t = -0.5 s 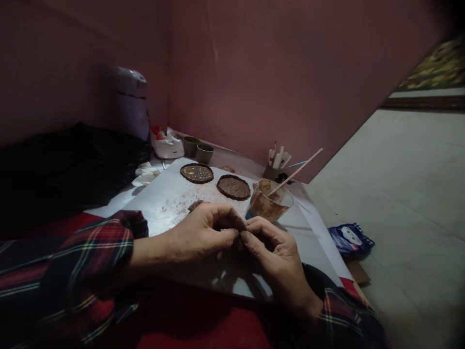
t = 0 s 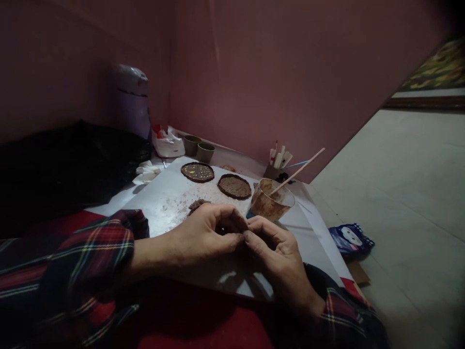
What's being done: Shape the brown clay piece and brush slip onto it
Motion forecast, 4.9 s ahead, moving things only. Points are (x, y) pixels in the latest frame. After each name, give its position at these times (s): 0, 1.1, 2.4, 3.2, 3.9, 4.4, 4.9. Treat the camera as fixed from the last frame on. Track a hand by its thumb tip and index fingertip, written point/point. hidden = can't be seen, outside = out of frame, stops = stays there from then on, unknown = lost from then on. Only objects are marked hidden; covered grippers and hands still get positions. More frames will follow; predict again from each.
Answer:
brown clay piece: (238, 242) (240, 244) (240, 241) (240, 242) (236, 227) (235, 240) (237, 236)
left hand: (246, 239)/(248, 238) (242, 233)/(243, 235) (245, 220)/(245, 239) (241, 256)/(257, 229) (238, 232)/(248, 213) (243, 229)/(249, 212) (244, 232)/(245, 233)
right hand: (245, 230)/(245, 242) (247, 240)/(241, 240) (284, 217)/(256, 225) (279, 214)/(257, 219) (273, 218)/(257, 222) (256, 221)/(249, 218) (248, 226)/(244, 228)

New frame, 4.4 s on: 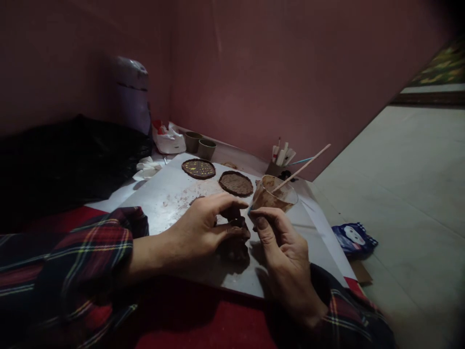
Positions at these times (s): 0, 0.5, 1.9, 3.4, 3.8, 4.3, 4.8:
brown clay piece: (237, 239) (240, 235) (241, 233) (225, 202) stops
left hand: (246, 228)/(251, 211) (246, 231)/(247, 232) (248, 240)/(251, 236) (235, 193)/(228, 185) stops
right hand: (259, 220)/(252, 217) (251, 225)/(246, 227) (263, 216)/(254, 218) (242, 242)/(232, 259) (240, 234)/(234, 247) (224, 239)/(216, 251) (243, 313)/(209, 275)

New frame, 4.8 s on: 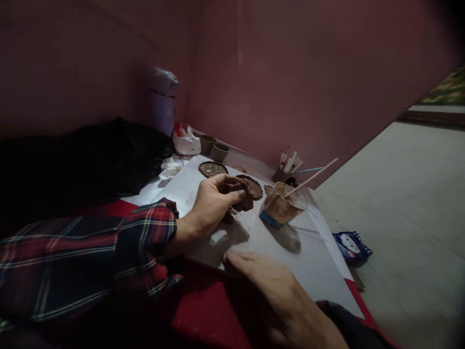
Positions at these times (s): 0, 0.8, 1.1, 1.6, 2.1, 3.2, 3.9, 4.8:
brown clay piece: (240, 197) (239, 196) (236, 187) (236, 192) (238, 192) (238, 192) (240, 202) (245, 199)
left hand: (251, 191)/(245, 184) (250, 189)/(242, 182) (246, 181)/(239, 175) (248, 186)/(241, 179) (249, 186)/(240, 179) (246, 187)/(238, 179) (252, 206)/(253, 199) (255, 199)/(253, 193)
right hand: (254, 289)/(229, 256) (243, 254)/(227, 235) (207, 285)/(191, 267) (259, 264)/(245, 246) (260, 252)/(249, 234) (242, 231)/(236, 228) (255, 220)/(248, 217) (259, 218)/(252, 216)

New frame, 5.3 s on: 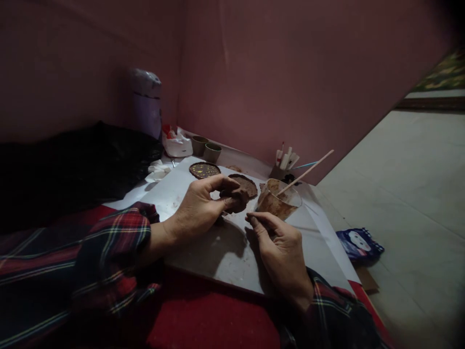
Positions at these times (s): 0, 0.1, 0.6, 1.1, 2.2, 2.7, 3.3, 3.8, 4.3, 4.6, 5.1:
brown clay piece: (235, 201) (233, 204) (238, 207) (243, 207) (253, 216) (252, 217) (253, 217) (250, 217) (247, 217) (249, 216) (244, 212)
left hand: (248, 197)/(244, 192) (246, 205)/(244, 201) (247, 207)/(247, 198) (246, 200)/(244, 194) (253, 208)/(255, 203) (254, 209)/(252, 205) (257, 213)/(258, 210) (255, 216)/(252, 214) (254, 216)/(253, 217) (257, 223)/(259, 211) (261, 220)/(257, 203)
right hand: (252, 219)/(244, 217) (251, 218)/(244, 217) (252, 218)/(244, 217) (256, 221)/(252, 205) (251, 227)/(254, 204) (250, 229)/(253, 207) (255, 226)/(255, 208) (250, 227)/(249, 213) (254, 221)/(246, 212) (266, 221)/(254, 209) (269, 221)/(260, 200)

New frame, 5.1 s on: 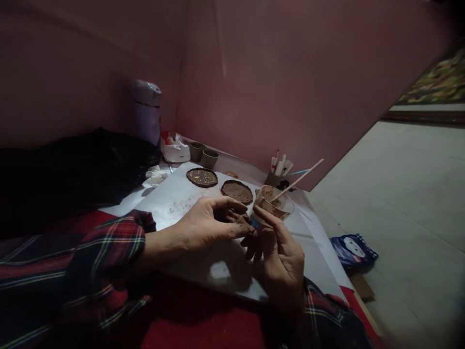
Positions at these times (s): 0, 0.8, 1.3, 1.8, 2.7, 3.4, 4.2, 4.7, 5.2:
brown clay piece: (238, 220) (240, 224) (249, 225) (240, 231) (247, 221) (251, 220) (245, 235) (241, 231) (245, 222)
left hand: (254, 228)/(251, 211) (246, 231)/(247, 212) (247, 220)/(246, 210) (246, 224)/(241, 220) (245, 218)/(245, 213) (247, 219)/(251, 205) (251, 235)/(253, 225) (248, 233)/(243, 230) (247, 228)/(248, 216)
right hand: (262, 229)/(254, 208) (230, 241)/(241, 208) (240, 238)/(254, 212) (243, 238)/(245, 235) (245, 228)/(252, 215) (252, 224)/(257, 214) (252, 241)/(249, 229) (243, 242)/(243, 219) (246, 226)/(250, 210)

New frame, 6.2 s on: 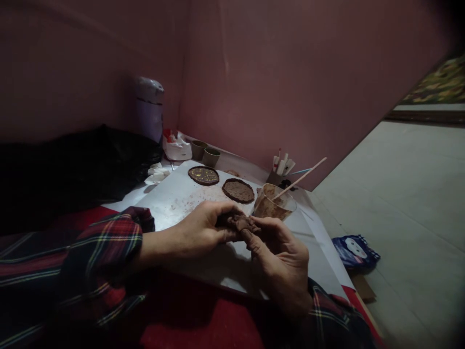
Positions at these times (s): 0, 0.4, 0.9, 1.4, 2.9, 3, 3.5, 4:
brown clay piece: (242, 225) (246, 226) (244, 226) (243, 225) (235, 217) (237, 221) (238, 222) (243, 230)
left hand: (248, 235)/(249, 229) (253, 234)/(260, 224) (254, 221)/(259, 227) (251, 221)/(257, 225) (252, 224)/(245, 214) (252, 226)/(248, 212) (249, 232)/(252, 218) (250, 218)/(255, 215)
right hand: (245, 231)/(247, 222) (255, 227)/(250, 215) (266, 226)/(253, 215) (249, 232)/(250, 220) (250, 236)/(256, 208) (249, 235)/(252, 210) (245, 234)/(246, 214) (247, 237)/(248, 218)

